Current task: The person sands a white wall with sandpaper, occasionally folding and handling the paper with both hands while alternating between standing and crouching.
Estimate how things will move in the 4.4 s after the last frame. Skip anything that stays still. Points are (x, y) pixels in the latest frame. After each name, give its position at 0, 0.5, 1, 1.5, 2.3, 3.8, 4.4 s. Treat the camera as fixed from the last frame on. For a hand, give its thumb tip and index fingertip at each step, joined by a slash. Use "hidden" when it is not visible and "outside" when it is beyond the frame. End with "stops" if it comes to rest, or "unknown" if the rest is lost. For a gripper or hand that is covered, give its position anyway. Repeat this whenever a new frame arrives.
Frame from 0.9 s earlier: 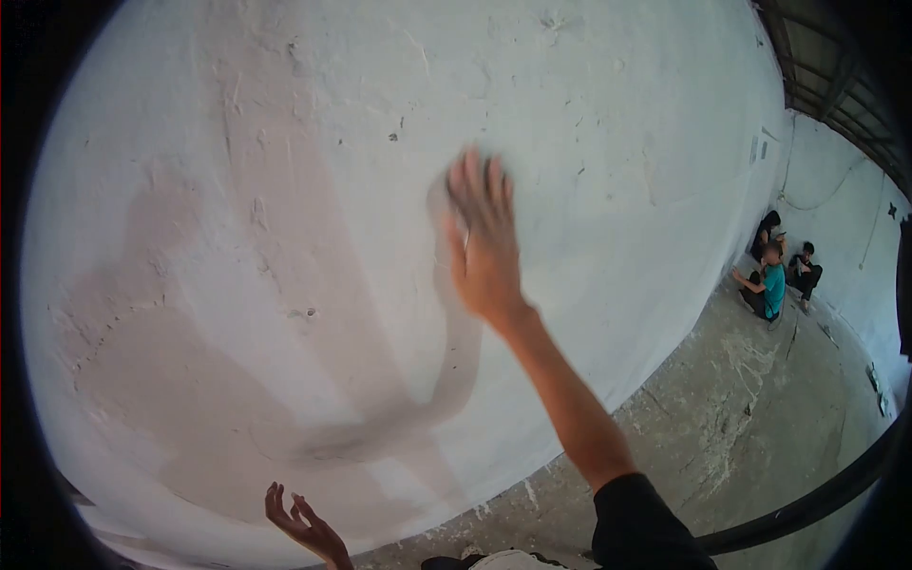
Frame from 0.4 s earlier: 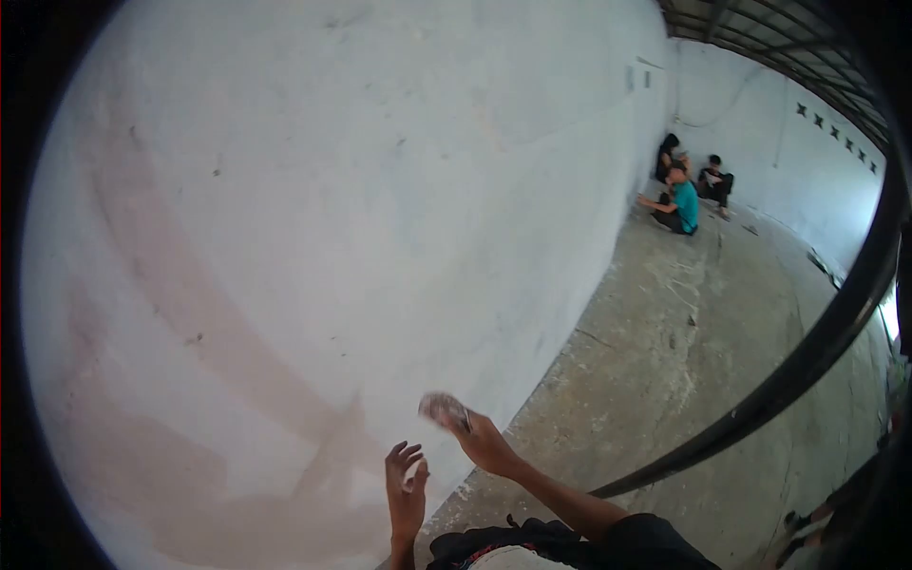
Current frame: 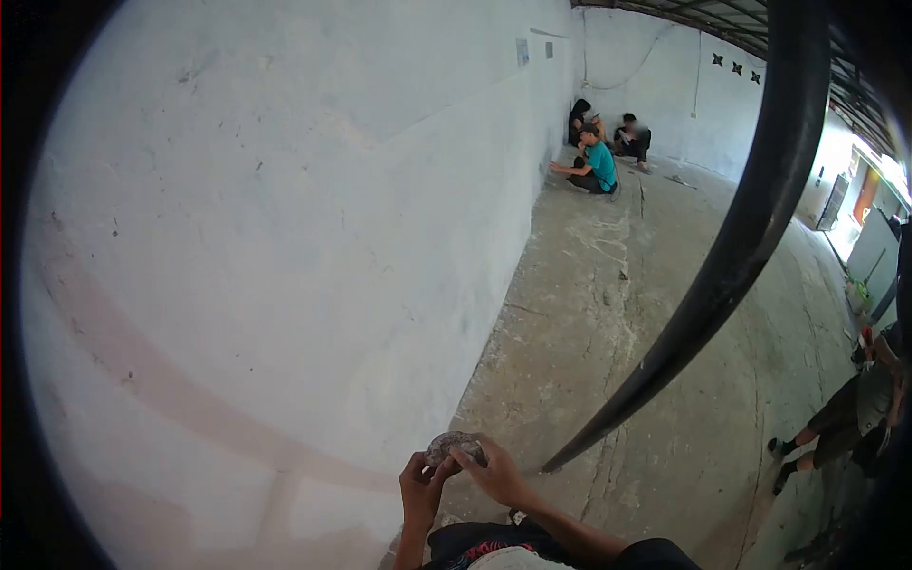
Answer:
worn brown sandpaper: (456, 449) (428, 514) outside outside outside hidden hidden
left hand: (449, 462)/(442, 456) (425, 523)/(420, 519) outside outside outside unknown
right hand: (455, 453)/(457, 445) (437, 513)/(434, 491) outside outside outside unknown

